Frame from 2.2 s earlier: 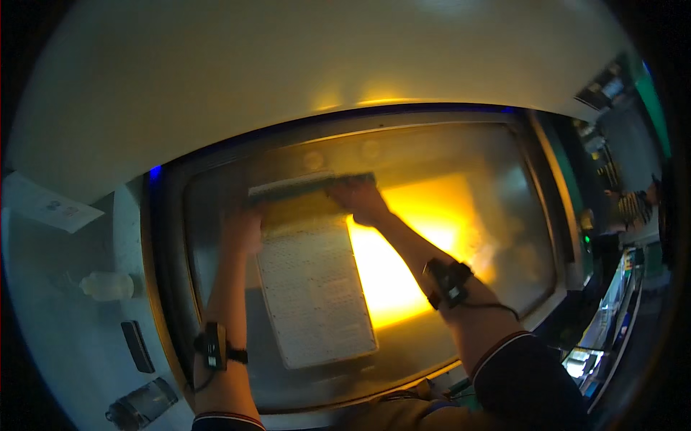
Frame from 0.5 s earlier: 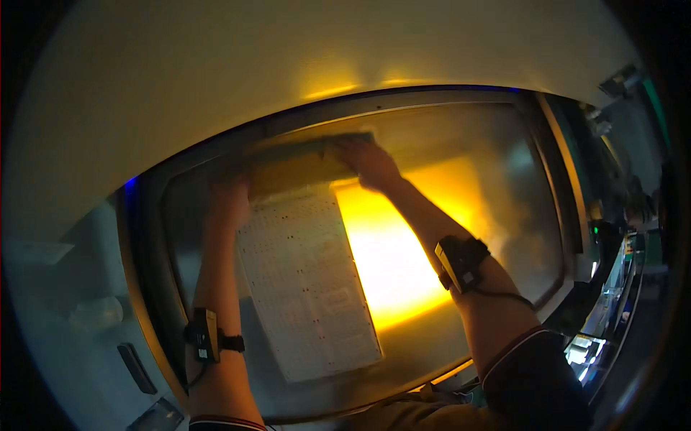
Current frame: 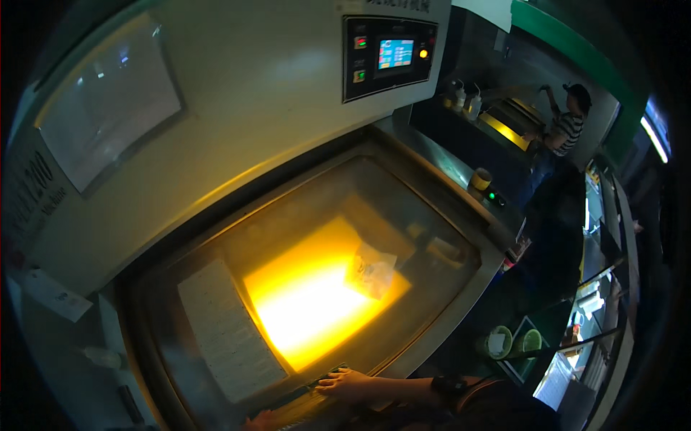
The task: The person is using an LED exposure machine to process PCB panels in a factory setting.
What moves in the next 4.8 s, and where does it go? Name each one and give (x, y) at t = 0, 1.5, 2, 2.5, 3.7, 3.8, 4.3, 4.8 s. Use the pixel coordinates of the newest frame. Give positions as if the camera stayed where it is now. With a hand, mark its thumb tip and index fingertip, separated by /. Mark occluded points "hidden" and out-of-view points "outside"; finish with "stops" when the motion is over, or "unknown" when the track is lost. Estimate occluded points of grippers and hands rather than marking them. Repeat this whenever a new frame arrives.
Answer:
yellow taped squeegee: (302, 407) (338, 377) (205, 280) (310, 392) (369, 344) (369, 342) (376, 349) (376, 349)
green PCB panel with fine pattern: hidden hidden hidden hidden hidden hidden (186, 293) (211, 336)
lower exposure drawer with hinged clear lid: (308, 291) (308, 291) (308, 291) (308, 291) (261, 345) (259, 350) hidden hidden
upper exposure drawer with hinged clear lid: hidden hidden hidden hidden (239, 354) (239, 354) (242, 343) (240, 388)
left hand: (269, 424)/(269, 408) (309, 407)/(303, 387) (204, 311)/(191, 300) (272, 414)/(275, 394) outside outside outside outside
right hand: (341, 396)/(317, 386) (448, 294)/(447, 272) (458, 411)/(477, 398) (346, 387)/(332, 364) (407, 324)/(395, 319) (405, 332)/(392, 323) (337, 346)/(329, 334) (405, 396)/(410, 377)

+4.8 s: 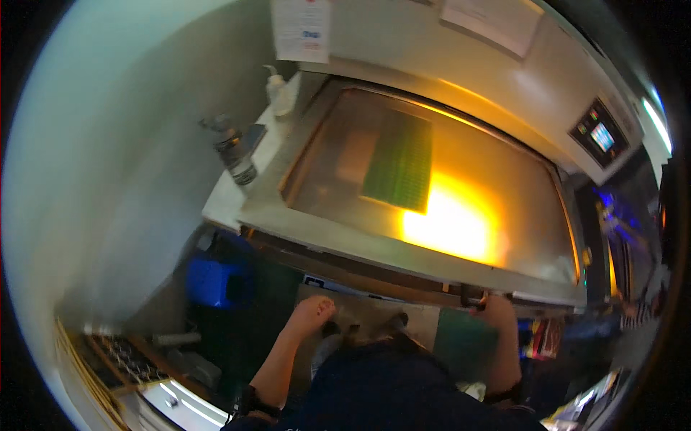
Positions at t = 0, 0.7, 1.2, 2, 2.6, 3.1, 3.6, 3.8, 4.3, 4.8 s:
green PCB panel with fine pattern: (401, 162) (372, 204) (386, 169) (439, 345) outside hidden hidden hidden hidden hidden
green PCB panel with four-quadrant grid: hidden hidden hidden outside outside outside (450, 195) (412, 168) stops
upper exposure drawer with hinged clear lid: (432, 189) (505, 144) (503, 115) (563, 143) (563, 143) (563, 143) (563, 143) (563, 143) (453, 126) (448, 178)
left hand: (335, 313)/(331, 311) (364, 213)/(333, 189) (339, 195)/(330, 197) (376, 294)/(376, 296) outside (443, 429)/outside (405, 240)/(403, 233) (403, 228)/(403, 223) (381, 217)/(380, 198) (383, 230)/(380, 217)
right hand: (471, 314)/(483, 306) (575, 205)/(586, 203) (584, 173)/(608, 164) (404, 383)/(404, 378) outside (316, 422)/(323, 415) (401, 371)/(399, 366) (437, 332)/(437, 327) (598, 181)/(615, 158) (538, 262)/(549, 272)

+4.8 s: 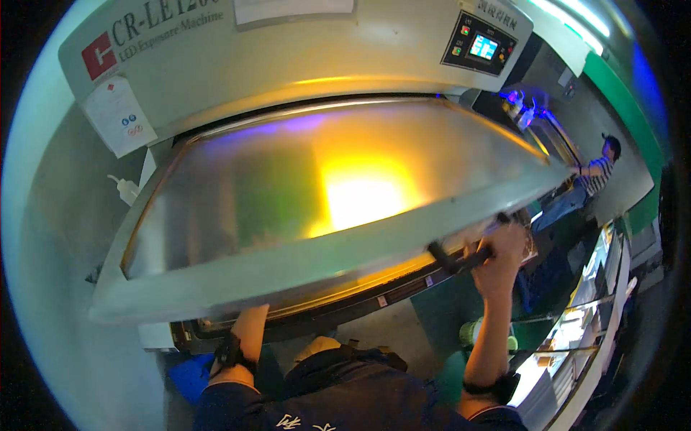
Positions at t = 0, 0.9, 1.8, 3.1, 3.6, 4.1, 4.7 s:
yellow taped squeegee: hidden hidden hidden (509, 314) (407, 276) (299, 251) (263, 131)
upper exposure drawer with hinged clear lid: (329, 189) (344, 204) (347, 197) stops
left hand: (296, 269)/(288, 255) (322, 251)/(305, 229) (362, 267)/(319, 234) (340, 268)/(300, 237) (358, 320)/(356, 282) (244, 279)/(254, 253) (222, 145)/(230, 132)
right hand: (467, 243)/(485, 249) (411, 326)/(416, 319) (416, 323)/(409, 320) (503, 360)/(508, 351) (459, 257)/(449, 254) (350, 250)/(334, 237) (297, 128)/(281, 119)

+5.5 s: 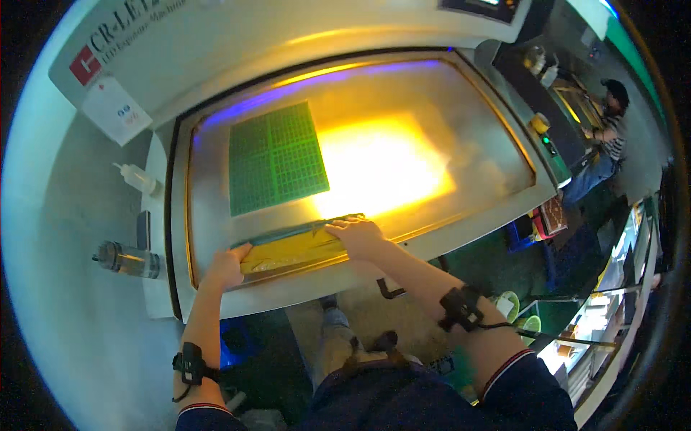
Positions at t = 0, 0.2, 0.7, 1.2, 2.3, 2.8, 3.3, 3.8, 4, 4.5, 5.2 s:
yellow taped squeegee: (299, 248) (320, 263) (295, 138) (289, 92) (328, 252) (304, 101) (431, 223) (449, 218) (444, 219) (337, 211) (353, 164)
left hand: (238, 270)/(249, 242) (260, 291)/(268, 262) (244, 166)/(261, 152) (253, 116)/(258, 103) (264, 272)/(271, 247) (280, 152)/(275, 142) (376, 258)/(384, 232) (401, 264)/(404, 232) (402, 262)/(399, 229) (275, 258)/(286, 226) (284, 199)/(293, 188)
right hand: (348, 243)/(327, 225) (367, 256)/(354, 241) (350, 135)/(332, 129) (334, 95)/(318, 89) (479, 313)/(481, 293) (466, 323)/(468, 315) (534, 170)/(537, 157) (538, 156)/(543, 149) (537, 161)/(540, 155) (494, 227)/(504, 213) (434, 257)/(458, 229)

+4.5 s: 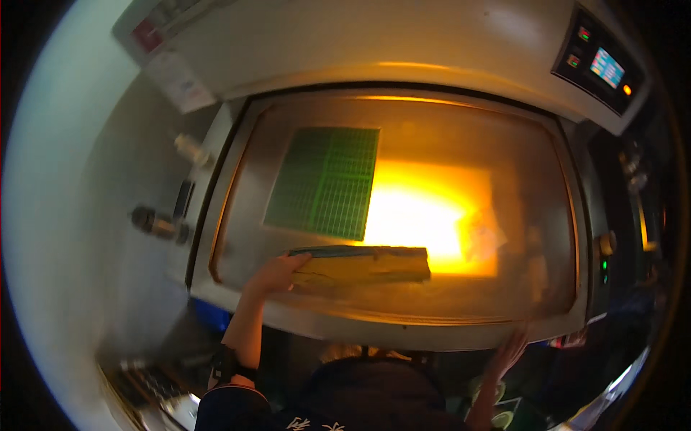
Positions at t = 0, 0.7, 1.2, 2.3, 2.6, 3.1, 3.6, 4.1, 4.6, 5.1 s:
yellow taped squeegee: (360, 265) (395, 226) (367, 296) (427, 295) (430, 299) stops
white PCB panel: hidden hidden hidden hidden (332, 142) (321, 189) (335, 225) (349, 261) (362, 229) (396, 351)
lower exposure drawer with hinged clear lid: hidden hidden hidden (409, 167) (403, 176) (384, 213) (322, 214) (366, 182) (372, 153) (383, 137)
left hand: (287, 280)/(308, 255) (316, 230)/(331, 220) (312, 301)/(327, 279) (319, 357)/(311, 374) (291, 339)/(291, 347) (264, 332)/(272, 326) (187, 248)/(207, 223) (126, 195)/(147, 181) (124, 177)/(151, 149) (286, 290)/(301, 290)
right hand: (505, 339)/(522, 329) (425, 351)/(460, 340) (404, 307)/(396, 289) (427, 295)/(434, 273) (393, 266)/(404, 248) (372, 333)/(399, 333) (320, 331)/(327, 321) (383, 251)/(401, 239) (383, 271)/(402, 273) (363, 396)/(363, 394)

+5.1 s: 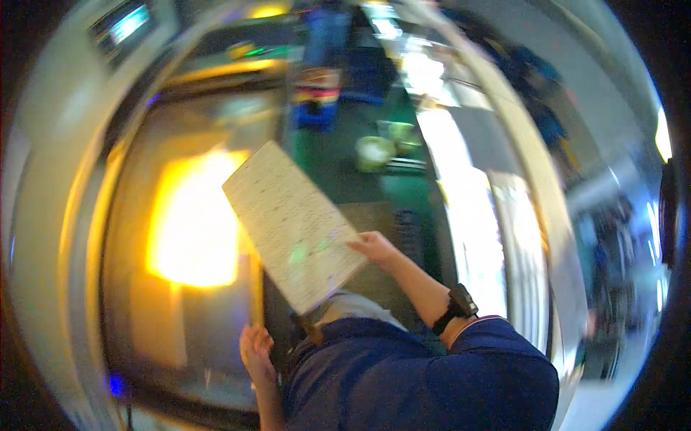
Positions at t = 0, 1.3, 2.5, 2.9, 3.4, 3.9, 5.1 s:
gray perforated PCB panel: hidden (559, 278) (189, 301) (187, 316) (163, 306) stops
lower exposure drawer with hinged clear lid: (97, 205) (97, 205) (97, 205) (97, 205) (139, 227) (186, 235) (193, 255)
left hand: (244, 338)/(246, 326) (462, 247)/(460, 252) (221, 340)/(215, 341) (237, 312)/(217, 310) (232, 304)/(210, 306) (290, 334)/(287, 326) (234, 244)/(206, 250)
right hand: (347, 245)/(349, 247) (509, 315)/(497, 316) (325, 271)/(313, 263) (234, 183)/(217, 158) (208, 121)/(201, 103) (314, 226)/(309, 215) (291, 191)/(280, 186)

